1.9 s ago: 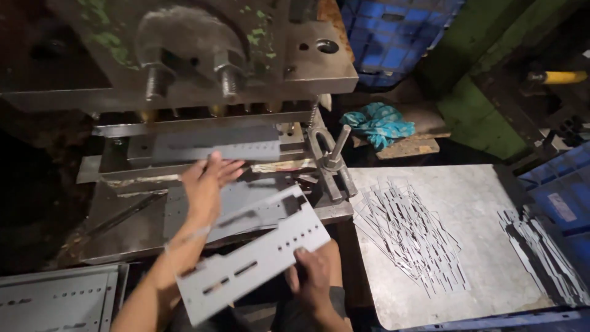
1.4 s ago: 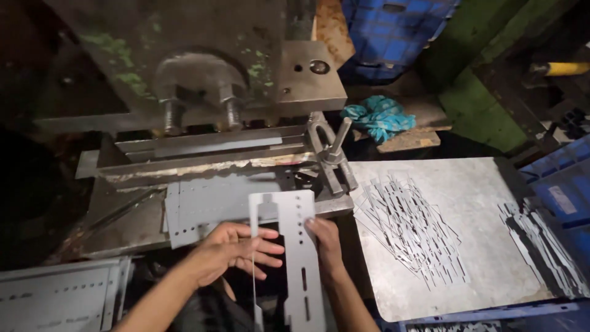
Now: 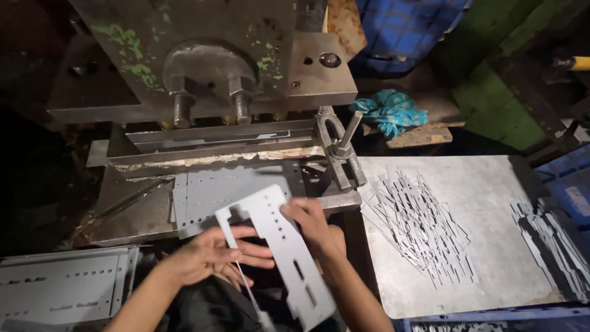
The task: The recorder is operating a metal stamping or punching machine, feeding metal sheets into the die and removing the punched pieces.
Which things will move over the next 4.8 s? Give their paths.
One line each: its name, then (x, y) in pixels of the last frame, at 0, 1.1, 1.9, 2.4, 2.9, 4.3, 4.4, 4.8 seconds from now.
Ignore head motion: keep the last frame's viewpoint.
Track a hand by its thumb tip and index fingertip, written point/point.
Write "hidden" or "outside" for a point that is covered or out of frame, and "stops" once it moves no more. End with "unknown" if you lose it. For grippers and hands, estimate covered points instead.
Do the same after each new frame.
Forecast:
grey perforated metal sheet: (226, 139) hidden (279, 176) hidden hidden hidden hidden hidden
grey perforated metal sheet: (277, 263) (233, 139) (277, 162) hidden hidden hidden hidden hidden
grey perforated metal sheet: (226, 195) (238, 202) (233, 197) (198, 204) (218, 149) (219, 131) (219, 131) (228, 177)
grey perforated metal sheet: hidden hidden hidden (257, 198) (257, 198) (204, 216) (175, 211) (149, 160)
left hand: (238, 248)/(263, 234) (256, 233)/(263, 198) (256, 216)/(259, 180) (172, 212)/(174, 203) (204, 163)/(214, 164) (179, 226)/(185, 219) (155, 231)/(160, 226) (153, 196)/(153, 192)
right hand: (287, 207)/(287, 209) (398, 272)/(391, 263) (337, 197)/(320, 210) (369, 265)/(365, 259) (334, 248)/(332, 241) (303, 233)/(300, 224) (285, 209)/(281, 201) (282, 168)/(277, 191)

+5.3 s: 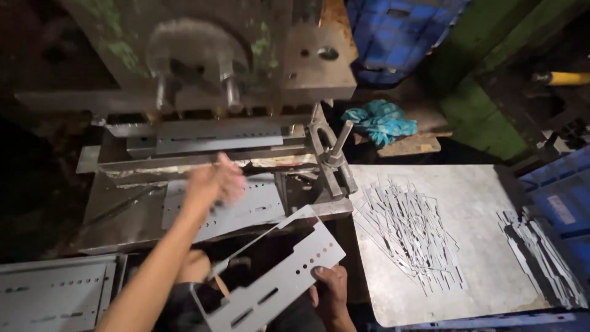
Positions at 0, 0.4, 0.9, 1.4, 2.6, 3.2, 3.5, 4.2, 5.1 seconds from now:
grey perforated metal sheet: (272, 275) (242, 244) (204, 138) (217, 143) hidden hidden (258, 201) hidden hidden
grey perforated metal sheet: (219, 138) (219, 138) (231, 243) (270, 270) (218, 138) (218, 138) (255, 179) hidden hidden
grey perforated metal sheet: (235, 207) (235, 207) (235, 207) (235, 207) (224, 203) (178, 231) (192, 151) (215, 135) (232, 177)
grey perforated metal sheet: hidden hidden hidden hidden hidden (235, 193) (235, 193) (197, 206) (146, 172)
left hand: (227, 158)/(237, 174) (208, 233)/(225, 213) (179, 156)/(197, 152) (243, 218)/(265, 222) (254, 225)/(234, 185) (159, 248)/(165, 245) (183, 174)/(193, 178) (200, 237)/(227, 205) (174, 207)/(180, 191)
right hand: (319, 267)/(308, 269) (255, 184)/(254, 189) (285, 215)/(281, 229) (311, 241)/(302, 255) (437, 272)/(416, 261) (259, 136)/(247, 137) (318, 205)/(306, 214) (348, 259)/(345, 253) (281, 189)/(285, 201)

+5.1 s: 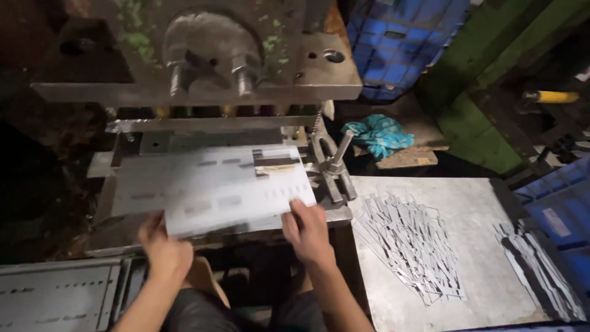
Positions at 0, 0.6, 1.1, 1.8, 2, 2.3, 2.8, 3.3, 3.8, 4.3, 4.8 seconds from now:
grey perforated metal sheet: (240, 191) (289, 269) (190, 235) (231, 148) (231, 148) (231, 148) (315, 219) (418, 249) hidden hidden hidden
grey perforated metal sheet: (157, 184) (224, 150) (224, 150) (273, 267) (281, 270) (212, 228) (231, 145) (231, 150) (231, 150) (328, 208) hidden
grey perforated metal sheet: hidden (234, 205) (234, 205) (234, 205) (234, 205) (234, 205) (234, 205) (230, 216) (170, 218) (201, 167) (229, 142)
left hand: (182, 218)/(188, 203) (270, 231)/(288, 236) (168, 249)/(176, 222) (256, 194)/(272, 208) (251, 248)/(272, 246) (188, 238)/(201, 215) (222, 146)/(237, 156) (240, 252)/(245, 210) (178, 232)/(195, 212) (175, 183)/(184, 181) (247, 248)/(247, 199)
right hand: (286, 204)/(289, 215) (333, 232)/(325, 242) (260, 146)/(246, 155) (332, 254)/(317, 271) (309, 219)/(300, 225) (257, 156)/(248, 154) (372, 235)/(360, 246) (390, 276)/(380, 272) (276, 162)/(272, 162) (388, 243)/(383, 238) (411, 267)/(398, 264)

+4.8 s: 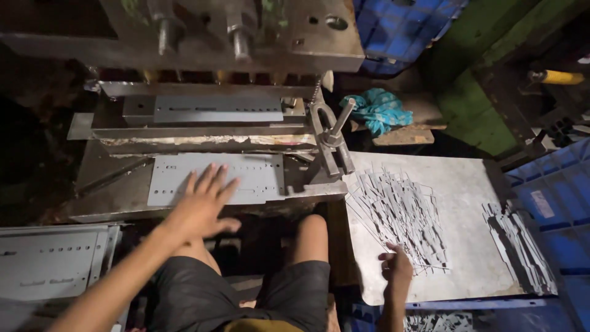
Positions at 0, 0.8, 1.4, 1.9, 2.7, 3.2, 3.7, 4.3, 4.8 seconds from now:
grey perforated metal sheet: (218, 110) (220, 127) (278, 247) (274, 243) (280, 257) (174, 208) (151, 187) (164, 132) (209, 115)
grey perforated metal sheet: (217, 180) (146, 166) (211, 176) (183, 179) (211, 110) (211, 110) (211, 110) (231, 174) (250, 242)
left hand: (236, 223)/(237, 172) (140, 192)/(143, 191) (198, 201)/(204, 199) (173, 205)/(184, 206) (244, 214)/(273, 222) (138, 221)/(154, 197) (116, 204)/(131, 181) (125, 166)/(145, 147) (237, 167)/(253, 183)
right hand: (400, 247)/(387, 243) (267, 127)/(259, 141) (334, 252)/(317, 262) (333, 244)/(316, 255) (310, 215)/(301, 232) (266, 157)/(259, 165) (271, 169)/(265, 172) (273, 190)/(277, 189) (307, 229)/(293, 237)

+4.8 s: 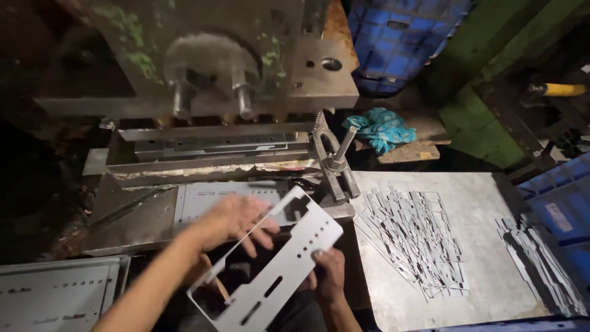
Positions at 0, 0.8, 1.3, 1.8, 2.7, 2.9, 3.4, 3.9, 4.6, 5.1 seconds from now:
grey perforated metal sheet: (226, 148) (278, 198) (429, 241) hidden hidden hidden hidden hidden hidden hidden
grey perforated metal sheet: (267, 267) (202, 160) (239, 151) (239, 151) (241, 247) (239, 248) (436, 253) (436, 253) hidden hidden
grey perforated metal sheet: (221, 201) (221, 201) (221, 201) (221, 201) (221, 201) (221, 201) (270, 222) (276, 234) (230, 193) (223, 198)
left hand: (252, 195)/(267, 210) (206, 186)/(210, 164) (223, 150)/(240, 161) (233, 150)/(245, 161) (227, 252)/(238, 257) (223, 259)/(234, 265) (255, 242)/(253, 211) (197, 243)/(216, 226) (150, 262)/(163, 249) (158, 279)/(171, 267)
right hand: (320, 253)/(307, 261) (332, 219)/(322, 229) (465, 289)/(446, 284) (456, 280)/(438, 277) (306, 246)/(292, 235) (292, 248)/(292, 234) (460, 293)/(469, 285) (333, 269)/(320, 261) (243, 186)/(237, 175) (243, 186)/(243, 174)

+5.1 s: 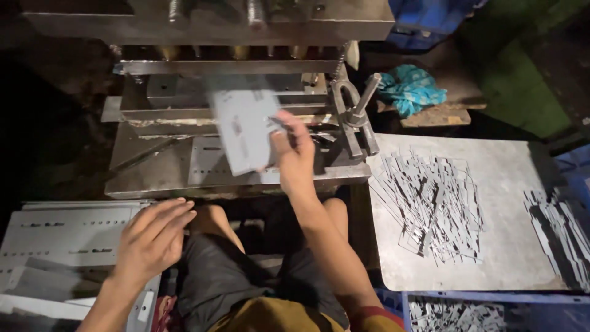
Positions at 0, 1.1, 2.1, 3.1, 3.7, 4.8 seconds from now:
grey perforated metal sheet: (244, 124) (246, 124) (283, 193) (287, 200) (286, 204) (353, 212)
left hand: (177, 221)/(190, 211) (164, 188)/(175, 181) (205, 66)/(196, 60) (203, 67)/(193, 46) (194, 91)/(194, 76) (167, 150)/(168, 137)
right hand: (265, 135)/(266, 122) (267, 139)/(271, 119) (318, 218)/(316, 198) (317, 226)/(312, 210) (315, 229)/(309, 213) (330, 243)/(322, 222)

